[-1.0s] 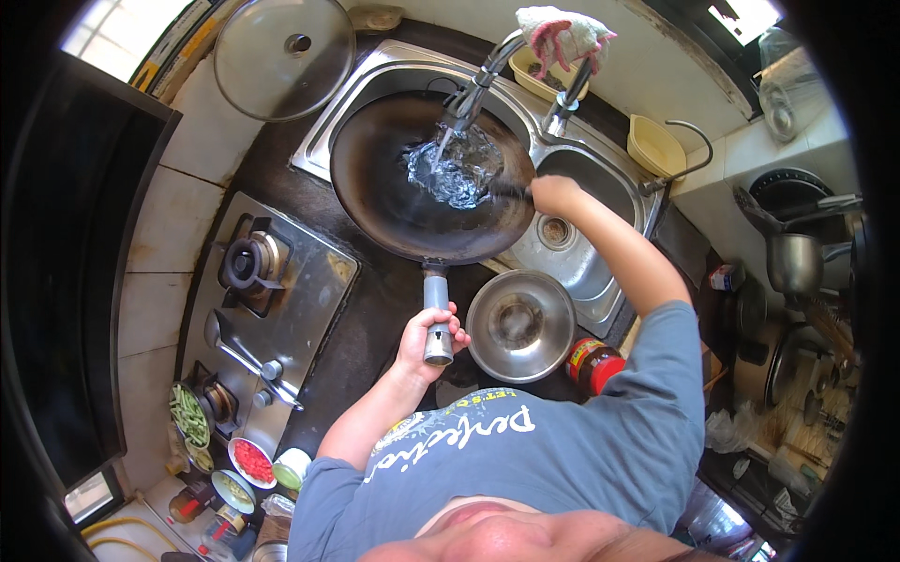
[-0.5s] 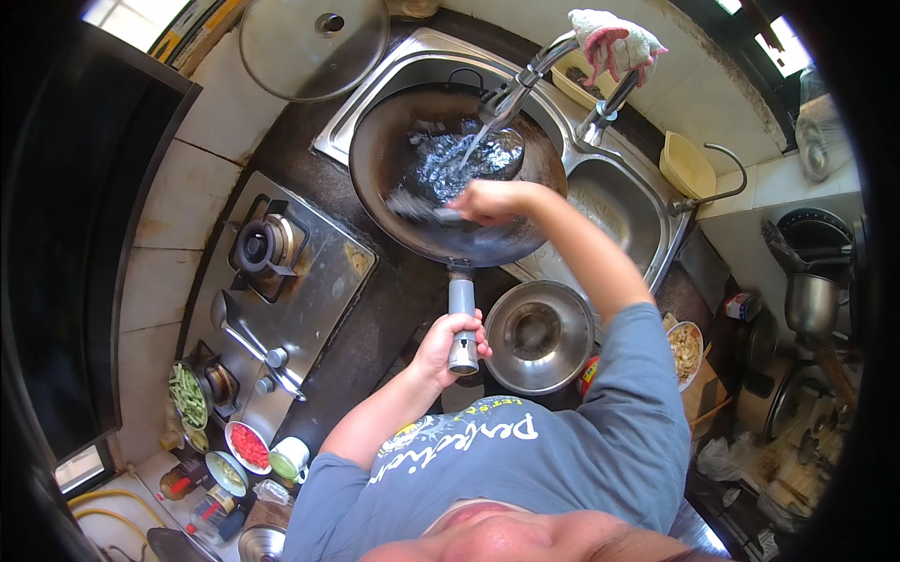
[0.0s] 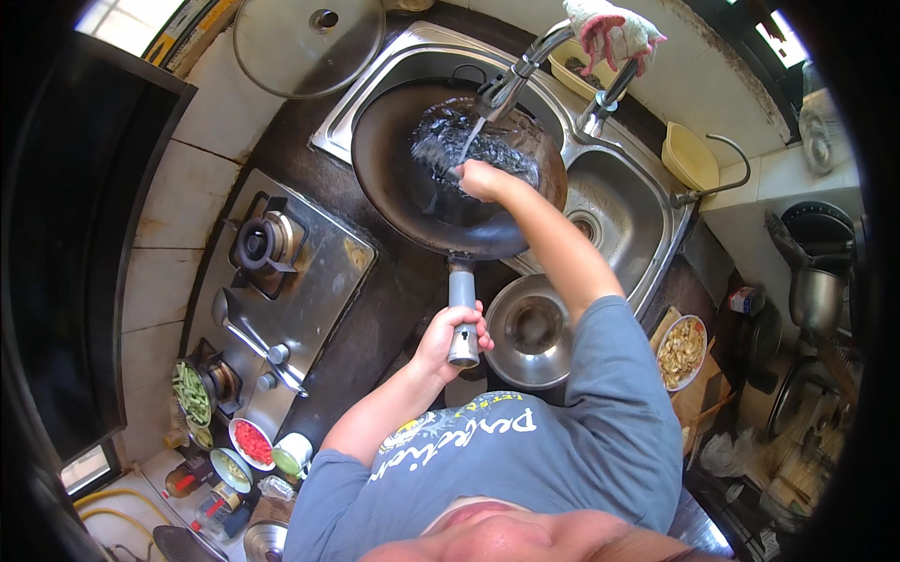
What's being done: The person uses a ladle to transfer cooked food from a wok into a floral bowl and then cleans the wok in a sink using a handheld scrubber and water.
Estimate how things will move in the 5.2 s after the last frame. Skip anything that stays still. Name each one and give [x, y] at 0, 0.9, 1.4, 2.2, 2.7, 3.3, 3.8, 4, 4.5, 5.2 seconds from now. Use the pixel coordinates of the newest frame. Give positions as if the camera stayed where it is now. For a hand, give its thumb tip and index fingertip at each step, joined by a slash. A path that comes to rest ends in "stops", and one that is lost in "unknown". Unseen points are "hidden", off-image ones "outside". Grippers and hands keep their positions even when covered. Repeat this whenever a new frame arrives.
long-handled scrubbing brush: [453, 171] [452, 151] [509, 159] [469, 147] [494, 171] [465, 126] [523, 167] [446, 128] [508, 163] [563, 142]
right hand: [472, 184]/[469, 182] [472, 171]/[465, 169] [532, 173]/[530, 173] [483, 173]/[484, 172] [506, 187]/[505, 185] [476, 154]/[475, 149] [542, 179]/[541, 176] [455, 158]/[455, 157] [522, 179]/[523, 179] [592, 163]/[585, 158]

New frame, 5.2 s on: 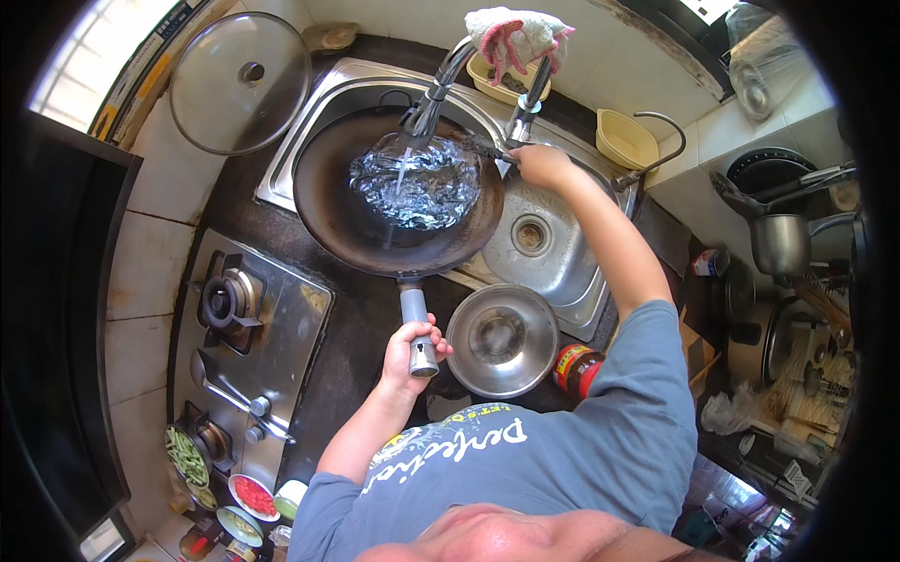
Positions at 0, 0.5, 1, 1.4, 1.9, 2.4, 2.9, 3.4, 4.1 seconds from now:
black wok with grey handle: [398, 191] [406, 190] [364, 162] [357, 146] [341, 148] [358, 147] [344, 143] [329, 140] [324, 180]
long-handled scrubbing brush: [494, 152] [492, 134] [551, 218] [580, 216] [592, 208] [663, 52] outside outside hidden
chrome faucet lever: [505, 163] [515, 155] [535, 143] stops
left hand: [427, 325]/[431, 318] [417, 319]/[424, 312] [385, 311]/[382, 306] [392, 328]/[381, 322] [385, 335]/[376, 329] [394, 339]/[382, 330] [395, 342]/[383, 337] [400, 340]/[386, 331] [400, 329]/[398, 316]
right hand: [525, 167]/[518, 163] [537, 159]/[517, 140] [567, 245]/[563, 240] [582, 237]/[575, 215] [595, 195]/[588, 188] [668, 6]/[655, 10] unknown

